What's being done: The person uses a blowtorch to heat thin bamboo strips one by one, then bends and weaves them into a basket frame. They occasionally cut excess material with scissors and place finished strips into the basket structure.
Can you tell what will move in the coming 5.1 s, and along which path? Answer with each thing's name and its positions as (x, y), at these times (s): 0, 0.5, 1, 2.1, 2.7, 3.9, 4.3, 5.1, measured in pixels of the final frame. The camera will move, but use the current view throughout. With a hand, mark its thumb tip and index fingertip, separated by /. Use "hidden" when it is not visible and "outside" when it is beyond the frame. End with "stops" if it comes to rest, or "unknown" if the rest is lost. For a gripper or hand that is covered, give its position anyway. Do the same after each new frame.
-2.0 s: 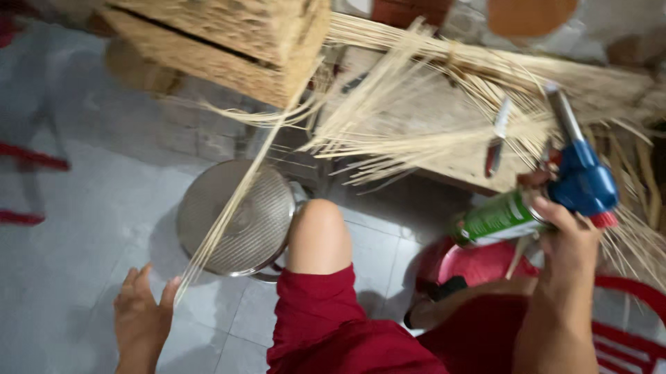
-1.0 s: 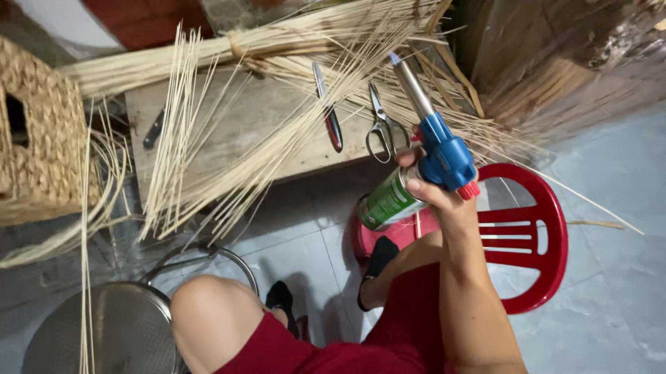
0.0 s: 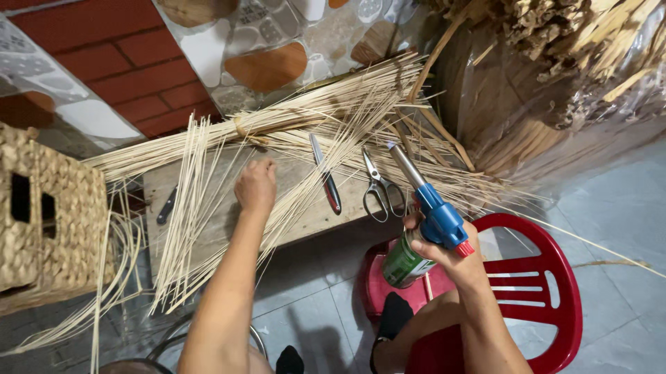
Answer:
blue blowtorch with green gas canister: (429, 234) (413, 242) (359, 264) (392, 245) (355, 267) (359, 249) (334, 253) (305, 264)
thin bamboo strip: (317, 123) (310, 168) (283, 214) (297, 216) (279, 202) hidden hidden hidden
left hand: (274, 166)/(272, 164) (236, 246)/(237, 240) (214, 321)/(213, 310) (219, 336)/(219, 321) (269, 297)/(257, 269) (327, 251)/(310, 209) (357, 287)/(301, 220) (331, 288)/(272, 235)
right hand: (411, 245)/(417, 202) (396, 254)/(397, 212) (348, 284)/(337, 245) (385, 263)/(373, 213) (351, 290)/(331, 242) (346, 267)/(343, 225) (324, 279)/(328, 228) (326, 272)/(337, 260)

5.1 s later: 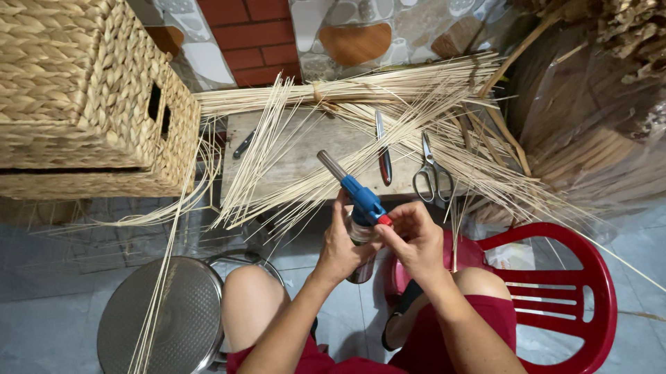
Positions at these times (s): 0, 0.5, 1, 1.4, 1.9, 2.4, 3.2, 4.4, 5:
left hand: (381, 242)/(341, 184) (385, 238)/(341, 185) (385, 236)/(342, 182) (382, 233)/(341, 181) (381, 231)/(343, 183) (379, 238)/(353, 192) (377, 239)/(356, 196) (378, 267)/(348, 188) (376, 262)/(346, 188)
right hand: (380, 226)/(392, 218) (373, 228)/(389, 220) (370, 229)/(386, 221) (370, 230)/(382, 223) (369, 230)/(381, 223) (364, 237)/(380, 228) (361, 241)/(379, 233) (357, 238)/(365, 192) (353, 233)/(364, 203)

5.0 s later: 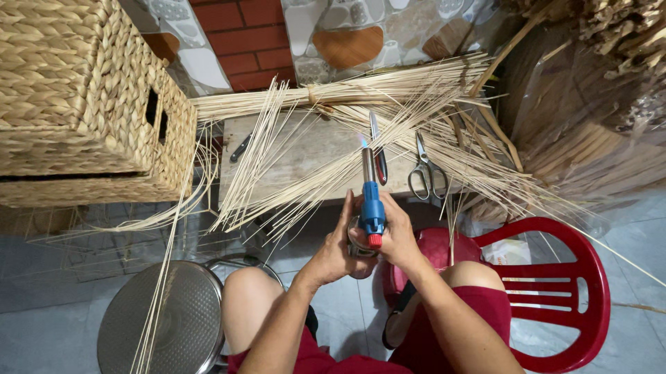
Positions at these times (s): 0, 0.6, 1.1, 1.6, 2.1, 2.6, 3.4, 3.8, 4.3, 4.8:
blue blowtorch with green gas canister: (368, 221) (355, 226) (355, 229) (356, 229) (356, 229) (357, 230) (377, 236) (391, 233) (402, 233) (403, 232)
left hand: (374, 262)/(343, 189) (369, 255)/(339, 193) (370, 258)/(340, 199) (372, 258)/(342, 200) (374, 258)/(343, 200) (374, 259)/(341, 200) (384, 262)/(353, 200) (389, 271)/(367, 200) (329, 189)/(327, 179) (328, 186)/(326, 185)
right hand: (351, 233)/(361, 204) (371, 249)/(377, 217) (359, 253)/(374, 252) (360, 247)/(376, 256) (361, 246)/(375, 257) (359, 259)/(376, 256) (356, 243)/(368, 212) (373, 238)/(382, 212) (386, 234)/(398, 207) (386, 233)/(398, 208)

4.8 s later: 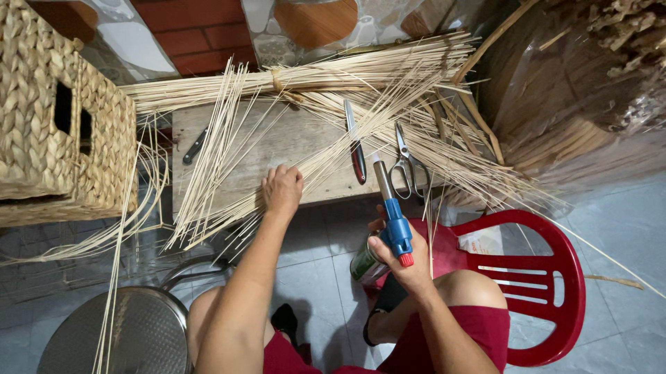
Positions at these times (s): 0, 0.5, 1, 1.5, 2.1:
blue blowtorch with green gas canister: (388, 238) (387, 239) (371, 253) (356, 272) (371, 258)
thin bamboo strip: hidden (320, 119) (290, 113) (316, 185) (325, 178)
left hand: (301, 179)/(299, 179) (287, 163)/(285, 156) (246, 213)/(257, 205) (259, 238)/(267, 225) (262, 252)/(269, 238)
right hand: (370, 240)/(382, 210) (367, 243)/(378, 210) (353, 264)/(357, 224) (337, 287)/(333, 247) (352, 265)/(353, 227)

